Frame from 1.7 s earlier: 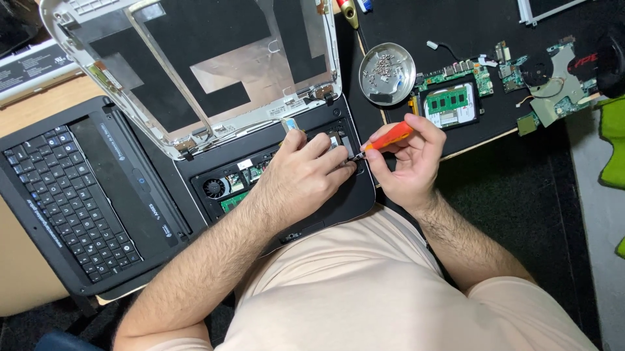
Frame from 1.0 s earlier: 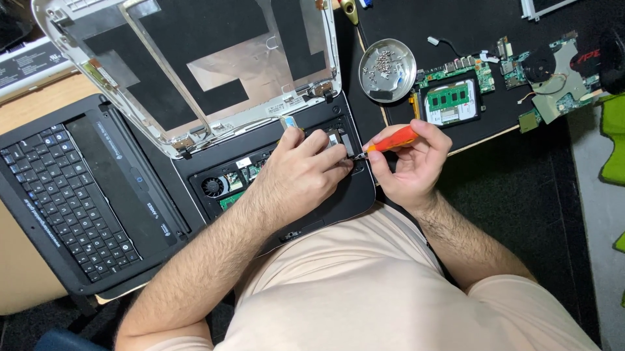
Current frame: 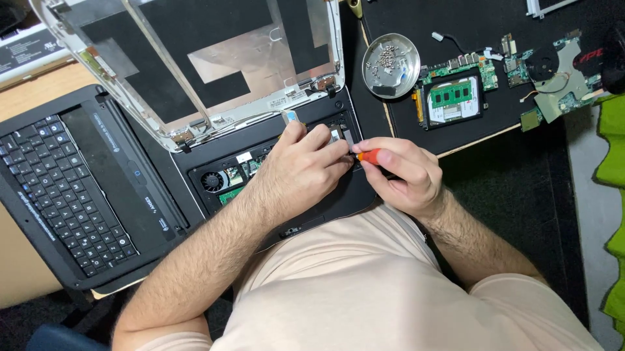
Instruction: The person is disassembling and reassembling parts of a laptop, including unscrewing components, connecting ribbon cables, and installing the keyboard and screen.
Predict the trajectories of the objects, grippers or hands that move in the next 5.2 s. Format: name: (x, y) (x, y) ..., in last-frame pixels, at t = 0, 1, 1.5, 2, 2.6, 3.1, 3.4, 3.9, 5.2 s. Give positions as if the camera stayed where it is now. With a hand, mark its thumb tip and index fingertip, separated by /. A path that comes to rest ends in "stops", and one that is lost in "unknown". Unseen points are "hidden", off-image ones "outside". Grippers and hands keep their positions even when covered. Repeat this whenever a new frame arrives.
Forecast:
right hand: (358, 158)/(374, 153) (355, 157)/(376, 150) (354, 161)/(370, 159) (361, 163)/(361, 148) (358, 174)/(356, 155) (364, 165)/(362, 155) (369, 161)/(357, 158) (367, 160)/(361, 156) (374, 159)/(372, 158)

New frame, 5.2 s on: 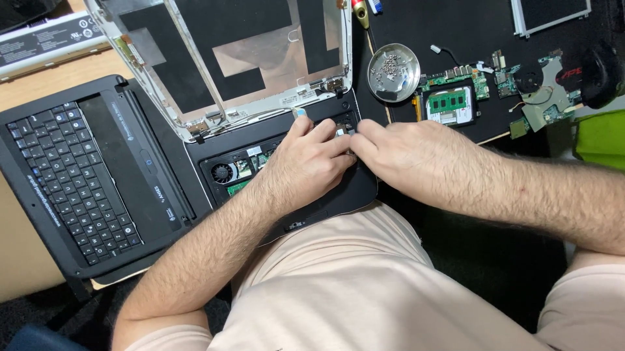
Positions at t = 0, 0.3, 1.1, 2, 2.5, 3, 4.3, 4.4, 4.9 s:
open laptop chassis: (259, 110) (259, 110) (259, 110) (259, 110) (259, 110) (259, 110) (283, 118) stops
left hand: (347, 162)/(342, 159) (347, 162)/(343, 159) (346, 162)/(342, 160) (345, 162)/(341, 161) (346, 160)/(341, 159) (348, 161)/(341, 159) (230, 207)/(199, 167) (219, 212)/(197, 161) (179, 217)/(179, 142)
right hand: (380, 154)/(378, 152) (380, 150)/(382, 150) (374, 153)/(376, 152) (380, 154)/(381, 155) (376, 154)/(376, 153) (377, 157)/(380, 157) (392, 128)/(396, 123) stops

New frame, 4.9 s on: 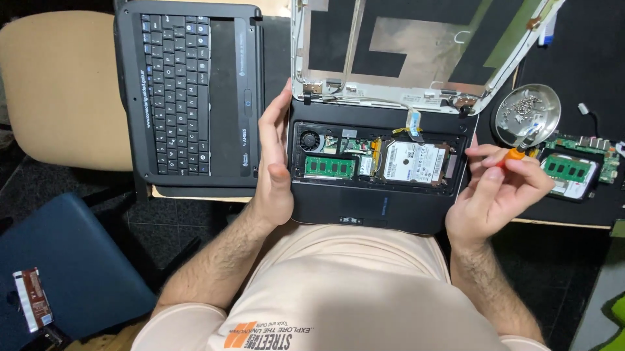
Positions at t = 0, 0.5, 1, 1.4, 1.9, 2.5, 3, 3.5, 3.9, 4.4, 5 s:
orange-handled screwdriver: (512, 157) (511, 169) (510, 154) outside (551, 56) stops
black screen bezel: (189, 95) (189, 95) (189, 95) (189, 95) (199, 98) (187, 92) (190, 84) (197, 77) (195, 70) (214, 94) (216, 91)
black laptop keyboard: (178, 95) (178, 95) (178, 95) (178, 95) (178, 95) (178, 95) (188, 94) (192, 84) (183, 83) (48, 115) (167, 95)
left hand: (274, 170)/(286, 94) (253, 197)/(283, 104) (298, 179)/(298, 97) (333, 173)/(320, 142) (245, 198)/(225, 177) (204, 190)/(187, 179) (221, 161)/(165, 125) (216, 166)/(165, 113) (200, 167)/(131, 104) (149, 181)/outside (211, 195)/(123, 112)
right hand: (498, 168)/(511, 167) (501, 176)/(511, 176) (498, 164)/(511, 161) (619, 71)/(619, 59) (427, 150)/(441, 117) (244, 185)/(223, 161) (250, 180)/(225, 159) (257, 178)/(232, 154) (259, 174)/(229, 157) (257, 191)/(238, 172) (301, 182)/(303, 136)

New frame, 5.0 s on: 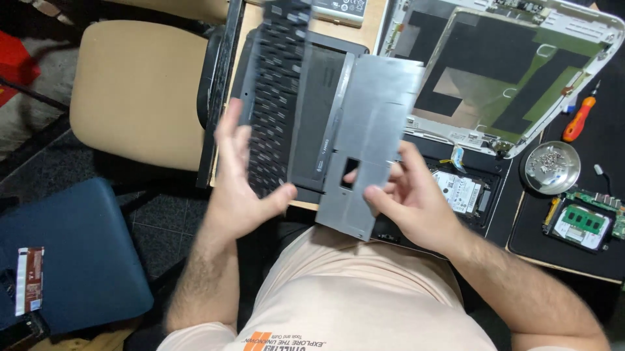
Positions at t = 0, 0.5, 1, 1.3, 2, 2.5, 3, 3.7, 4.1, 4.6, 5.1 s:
black laptop keyboard: (278, 98) (292, 102) stops
gray metal plate with cutout: (371, 146) (480, 183) (452, 218) (421, 220) (422, 181) (424, 180) (421, 181) (422, 183) (419, 182) stops
left hand: (292, 185)/(236, 105) (310, 162)/(279, 114) (361, 215)/(351, 228) (346, 208)/(349, 201) (351, 175)/(351, 160) (356, 176)/(356, 148) (347, 176)/(359, 152) (355, 162)/(360, 153) (353, 165)/(356, 153) stops
right hand: (366, 190)/(372, 151) (429, 224)/(469, 187) (498, 229)/(527, 212) (472, 240)/(503, 225) (464, 212)/(486, 193) (461, 208)/(483, 193) (462, 206)/(472, 195) (440, 224)/(450, 200) (435, 232)/(458, 216) (424, 249)/(456, 209) (411, 252)/(445, 200)

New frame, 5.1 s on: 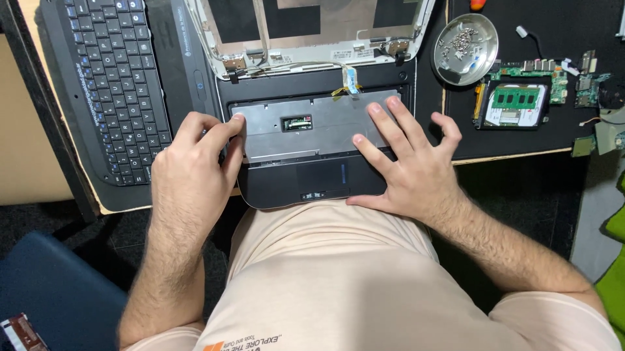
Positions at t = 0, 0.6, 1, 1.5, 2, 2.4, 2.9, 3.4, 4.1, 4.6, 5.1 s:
black laptop keyboard: (115, 90) (115, 90) (115, 90) (115, 90) (115, 90) (115, 90) (115, 90) (116, 93) (118, 94) (337, 187) (321, 163)
left hand: (242, 135)/(239, 122) (241, 141)/(241, 117) (243, 144)/(243, 120) (229, 143)/(232, 115) (293, 130)/(294, 124) (296, 122)/(294, 118) (298, 120)/(292, 116) (181, 134)/(94, 112) (178, 181)/(79, 136) (275, 185)/(256, 182) (281, 197)/(270, 190)
right hand: (340, 202)/(356, 135) (339, 204)/(344, 133) (337, 201)/(339, 137) (341, 202)/(358, 141) (352, 199)/(368, 155) (354, 191)/(367, 156) (354, 187)/(367, 156) (393, 194)/(396, 150) (381, 196)/(408, 134) (401, 179)/(419, 171) (390, 179)/(385, 175)

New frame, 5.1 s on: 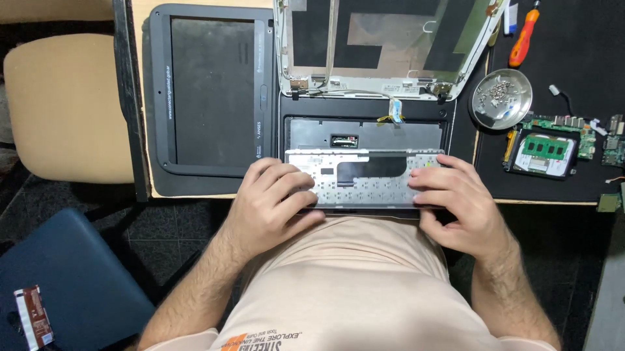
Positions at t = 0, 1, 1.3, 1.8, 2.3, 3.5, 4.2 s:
left hand: (322, 206)/(312, 198) (343, 166)/(339, 164) (344, 167)/(337, 165) (343, 152)/(334, 150) (342, 149)/(333, 148) (337, 155)/(336, 153) (338, 151)/(336, 152)
right hand: (421, 206)/(418, 201) (369, 171)/(361, 165) (366, 169)/(358, 165) (360, 171)/(352, 159) (354, 167)/(349, 152) (356, 169)/(351, 155) (357, 165)/(349, 157)

